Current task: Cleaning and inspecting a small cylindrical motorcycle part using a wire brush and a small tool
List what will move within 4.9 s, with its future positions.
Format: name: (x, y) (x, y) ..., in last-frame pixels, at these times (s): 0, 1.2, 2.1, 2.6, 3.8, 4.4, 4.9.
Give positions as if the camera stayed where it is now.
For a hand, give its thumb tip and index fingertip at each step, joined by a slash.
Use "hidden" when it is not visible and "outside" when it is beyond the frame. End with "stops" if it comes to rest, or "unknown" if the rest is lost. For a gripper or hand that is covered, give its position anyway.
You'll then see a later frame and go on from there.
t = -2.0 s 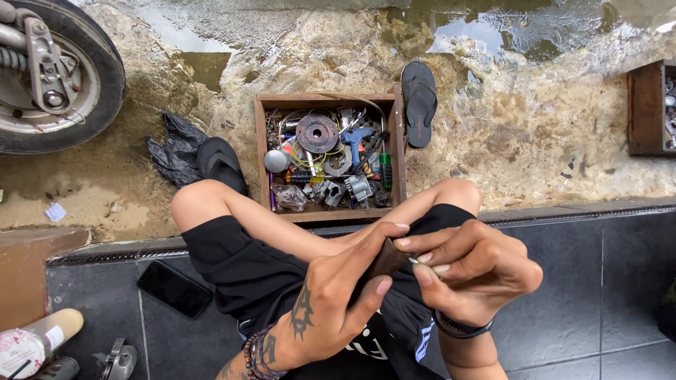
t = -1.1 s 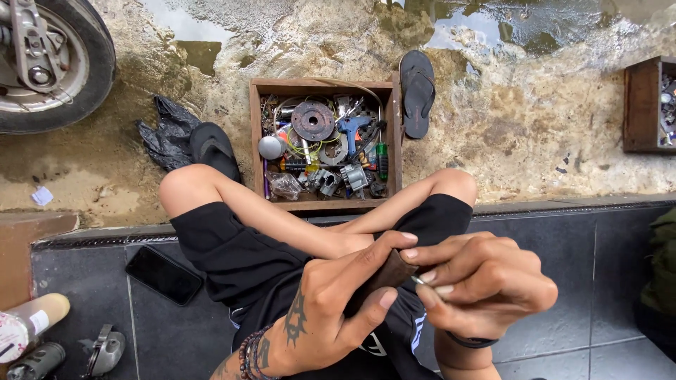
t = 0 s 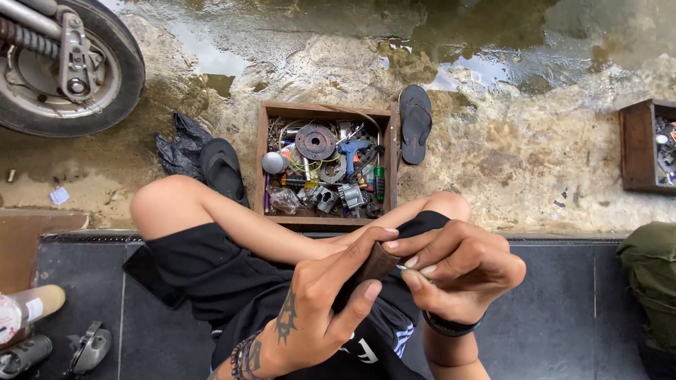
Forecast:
rusty metal tube socket: (374, 266) (362, 236) (327, 199) (313, 195) (345, 221) (347, 213) (344, 213)
small thin metal tool: (401, 267) (392, 240) (361, 203) (364, 192) (374, 222) (374, 214) (374, 211)
left hand: (375, 282)/(388, 233) (362, 249)/(378, 209) (329, 208)/(338, 167) (313, 206)/(327, 160) (349, 234)/(362, 188) (349, 225)/(362, 182) (343, 226)/(359, 185)
right hand: (404, 273)/(432, 278) (393, 238)/(417, 259) (361, 204)/(388, 218) (362, 193)/(391, 207) (372, 222)/(402, 241) (372, 213)/(401, 232) (374, 210)/(406, 232)

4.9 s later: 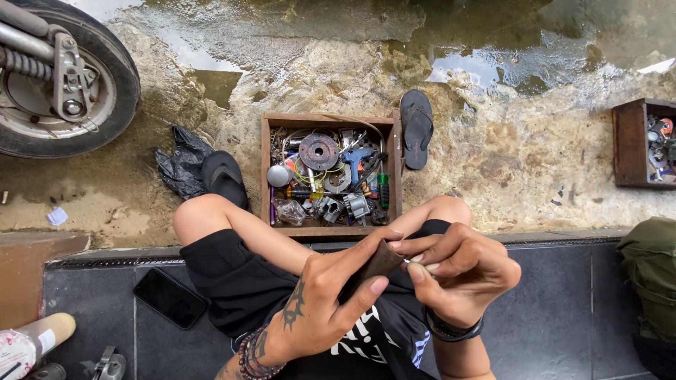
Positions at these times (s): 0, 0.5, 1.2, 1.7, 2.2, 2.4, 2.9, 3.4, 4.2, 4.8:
rusty metal tube socket: (379, 264) (379, 273) (377, 269) (347, 266) (340, 259) (340, 257) (347, 255) (368, 262) (380, 267) (374, 263)
small thin metal tool: (408, 261) (408, 269) (405, 281) (408, 281) (395, 281) (397, 283) (401, 282) (403, 279) (402, 277) (401, 263)
left hand: (381, 281)/(390, 232) (386, 287)/(395, 241) (382, 285)/(395, 235) (394, 282)/(365, 233) (387, 271)/(357, 228) (385, 271)/(356, 227) (391, 268)/(366, 225) (385, 279)/(391, 226) (377, 275)/(395, 225) (379, 271)/(388, 228)
right hand: (409, 262)/(439, 280) (411, 268)/(441, 288) (410, 285)/(428, 288) (403, 277)/(421, 271) (395, 289)/(407, 282) (398, 291)/(410, 285) (407, 280)/(414, 283) (409, 285)/(417, 281) (407, 280)/(418, 275) (400, 262)/(412, 264)

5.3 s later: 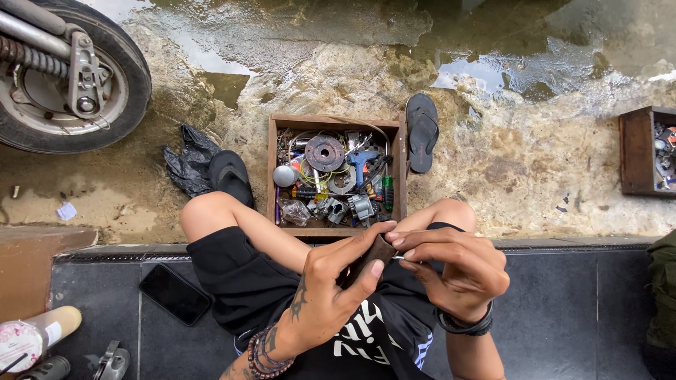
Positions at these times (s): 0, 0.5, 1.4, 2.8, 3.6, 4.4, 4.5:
rusty metal tube socket: (375, 256) (369, 251) (382, 259) (352, 255) (357, 266) (364, 251) (362, 252)
small thin metal tool: (398, 258) (390, 253) (405, 266) (396, 265) (396, 266) (381, 252) (380, 254)
left hand: (380, 262)/(389, 223) (375, 256)/(384, 218) (381, 263)/(395, 218) (383, 266)/(375, 233) (343, 254)/(378, 227) (359, 257)/(377, 222) (356, 259)/(374, 224)
right hand: (402, 259)/(409, 258) (393, 253)/(400, 251) (410, 265)/(417, 264) (404, 264)/(403, 262) (406, 267)/(406, 266) (390, 248)/(393, 255) (386, 253)/(390, 258)

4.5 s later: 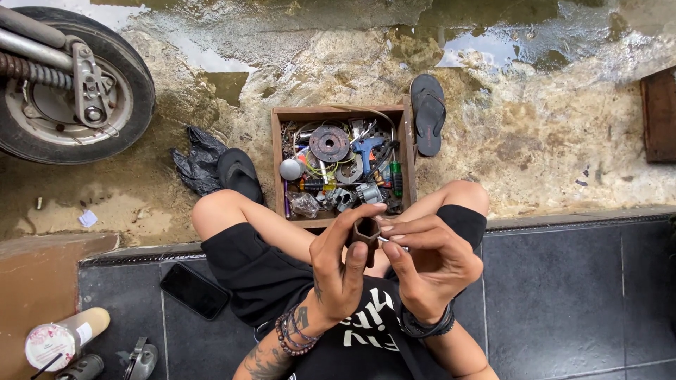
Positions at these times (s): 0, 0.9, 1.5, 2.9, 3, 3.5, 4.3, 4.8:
rusty metal tube socket: (364, 239) (368, 244) (370, 239) (369, 237) (367, 235) (347, 219) (326, 209) (342, 199)
small thin metal tool: (383, 240) (390, 245) (385, 249) (383, 250) (377, 255) (405, 228) hidden hidden
left hand: (358, 246)/(376, 209) (357, 241)/(386, 212) (364, 246)/(385, 212) (362, 246)/(382, 213) (363, 242)/(381, 209) (394, 236)/(368, 182) (348, 196)/(334, 171) (355, 183)/(357, 161)
right hand: (389, 238)/(395, 243) (399, 242)/(401, 243) (382, 256)/(395, 258) (383, 253)/(397, 262) (378, 260)/(390, 262) (402, 232)/(402, 229) (353, 191)/(354, 187) (364, 179)/(369, 173)

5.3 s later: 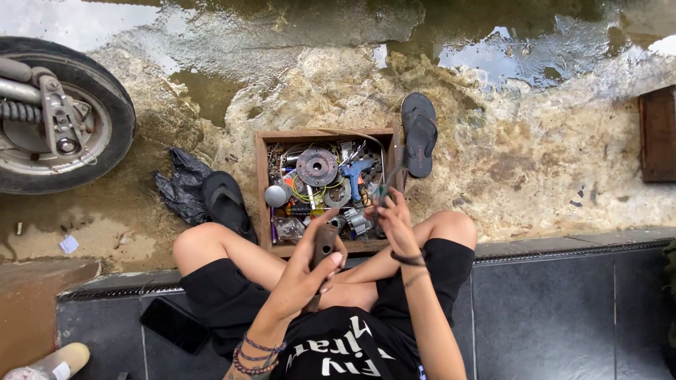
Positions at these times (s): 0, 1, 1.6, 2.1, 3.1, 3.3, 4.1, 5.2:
rusty metal tube socket: (322, 256) (313, 282) (318, 290) (316, 273) (301, 253) (301, 255) (307, 250) (309, 251)
black-handled wire brush: (384, 190) (394, 273) (385, 268) (385, 279) (353, 320) stops
left hand: (340, 252)/(339, 209) (324, 298)/(292, 223) (329, 298)/(295, 229) (327, 278)/(292, 222) (313, 252)/(265, 219) (310, 254)/(265, 219) (318, 251)/(273, 219) (319, 252)/(275, 220)
right hand: (378, 207)/(384, 189) (386, 270)/(402, 289) (388, 273)/(387, 276) (389, 291)/(380, 283) (346, 323)/(363, 326) (354, 327)/(368, 327) (354, 326)/(365, 316) (352, 326)/(364, 319)

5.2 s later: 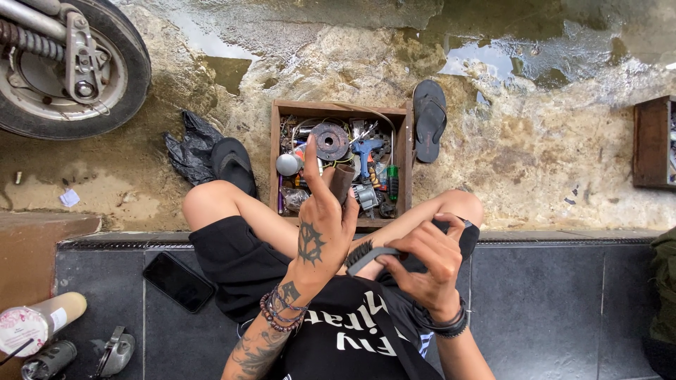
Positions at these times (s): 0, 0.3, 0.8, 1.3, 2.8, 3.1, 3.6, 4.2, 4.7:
rusty metal tube socket: (341, 184) (340, 181) (342, 168) (351, 167) (364, 171) (367, 173) (371, 175) (377, 178) (351, 204)
black-handled wire brush: (380, 251) (384, 252) (377, 264) (385, 251) (386, 270) (380, 276) (411, 249) (395, 270) (439, 191)
left hand: (350, 187)/(312, 148) (348, 185)/(312, 145) (323, 173)/(318, 132) (334, 170)/(336, 135) (345, 176)/(348, 139) (354, 174)/(370, 140) (355, 182)/(358, 140) (363, 182)/(366, 137) (380, 216)/(356, 155)
right hand: (379, 254)/(388, 254) (382, 252)/(393, 253) (372, 264)/(389, 263) (383, 250)/(402, 254) (390, 269)/(420, 272) (386, 274)/(419, 278) (420, 242)/(426, 259) (400, 260)/(418, 273) (439, 188)/(434, 195)

